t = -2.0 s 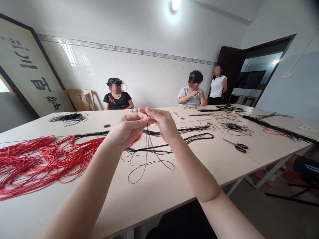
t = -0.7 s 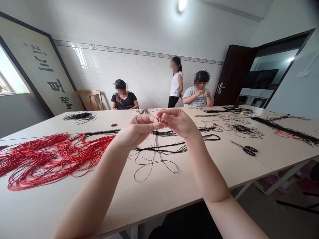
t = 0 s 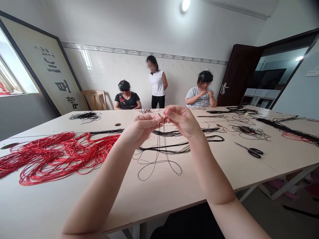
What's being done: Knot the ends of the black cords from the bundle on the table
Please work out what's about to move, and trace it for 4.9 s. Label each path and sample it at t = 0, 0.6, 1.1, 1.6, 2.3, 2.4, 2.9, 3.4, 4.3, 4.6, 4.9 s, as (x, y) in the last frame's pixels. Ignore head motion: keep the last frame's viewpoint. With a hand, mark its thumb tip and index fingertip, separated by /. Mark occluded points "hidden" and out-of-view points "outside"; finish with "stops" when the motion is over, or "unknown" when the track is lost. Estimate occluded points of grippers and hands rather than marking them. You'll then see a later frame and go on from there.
right hand: (167, 112)/(165, 115) (164, 114)/(163, 116) (163, 114)/(161, 115) (162, 114)/(160, 113) (160, 118)/(159, 114) (161, 117)/(159, 114) (161, 118)/(159, 113) (161, 115)/(159, 114) (162, 112)/(158, 114) (158, 117)/(155, 115) (158, 115)/(155, 114)

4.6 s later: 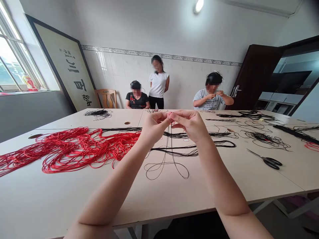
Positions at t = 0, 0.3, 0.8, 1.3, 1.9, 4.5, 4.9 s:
thin black cord: (171, 141) (170, 140) (173, 137) (186, 115) (205, 113) (187, 139) (190, 140)
left hand: (177, 117)/(176, 121) (176, 115)/(174, 120) (176, 116)/(179, 121) (183, 126)/(185, 133) (171, 128)/(173, 129) (150, 130)/(151, 130) (151, 130)/(154, 131)
right hand: (172, 116)/(168, 115) (172, 115)/(169, 114) (172, 105)/(171, 109) (203, 71)/(203, 73) (275, 69)/(275, 69) (229, 135)/(226, 134) (231, 138)/(229, 137)

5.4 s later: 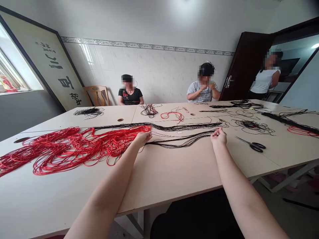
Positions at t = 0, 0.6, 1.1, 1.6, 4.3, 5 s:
thin black cord: (182, 134) (182, 134) (182, 133) (189, 125) (172, 105) (181, 101)
left hand: (146, 128)/(149, 129) (147, 127)/(150, 128) (146, 128)/(148, 128) (151, 121)/(152, 122) (172, 113)/(172, 118) (141, 125)/(141, 124)
right hand: (221, 127)/(219, 127) (221, 127)/(219, 127) (222, 126)/(220, 126) (202, 89)/(205, 90) unknown

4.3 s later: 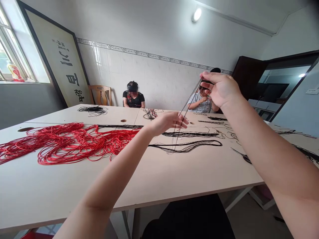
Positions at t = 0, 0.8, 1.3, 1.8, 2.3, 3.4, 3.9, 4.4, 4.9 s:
thin black cord: (183, 111) (186, 109) (190, 118) (181, 137) (181, 139) (181, 139) (178, 139) stops
left hand: (182, 118)/(181, 122) (148, 126)/(148, 125) (145, 128)/(146, 128) (143, 128)/(145, 129) (143, 132)/(145, 133) (144, 133)/(143, 133) (141, 132)/(140, 133) unknown

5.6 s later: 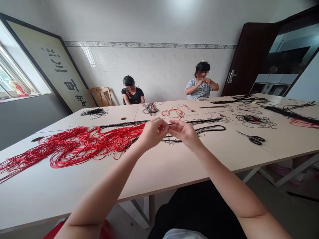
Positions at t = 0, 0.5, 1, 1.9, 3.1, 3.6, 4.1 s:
thin black cord: (170, 135) (172, 138) (174, 140) (175, 143) (191, 116) (195, 105) (181, 131)
left hand: (168, 129)/(168, 130) (169, 130)/(169, 132) (171, 132)/(170, 136) (171, 136)/(172, 139) (126, 136)/(117, 142) (131, 122)/(125, 126) unknown
right hand: (170, 132)/(169, 122) (172, 130)/(171, 126) (171, 131)/(172, 132) (174, 138)/(173, 137) (215, 109)/(216, 109) (214, 95)/(216, 95) (173, 129)/(174, 132)

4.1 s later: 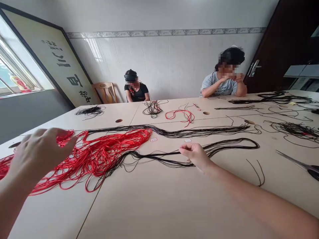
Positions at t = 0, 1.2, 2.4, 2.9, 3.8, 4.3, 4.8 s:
thin black cord: (192, 154) (187, 159) (188, 155) (213, 158) (212, 165) (190, 163) (191, 163)
right hand: (178, 150)/(180, 153) (187, 158)/(185, 161) (189, 151)/(188, 160) (231, 158)/(230, 162) (224, 148)/(224, 148) (193, 165)/(193, 170) (195, 166)/(194, 168)

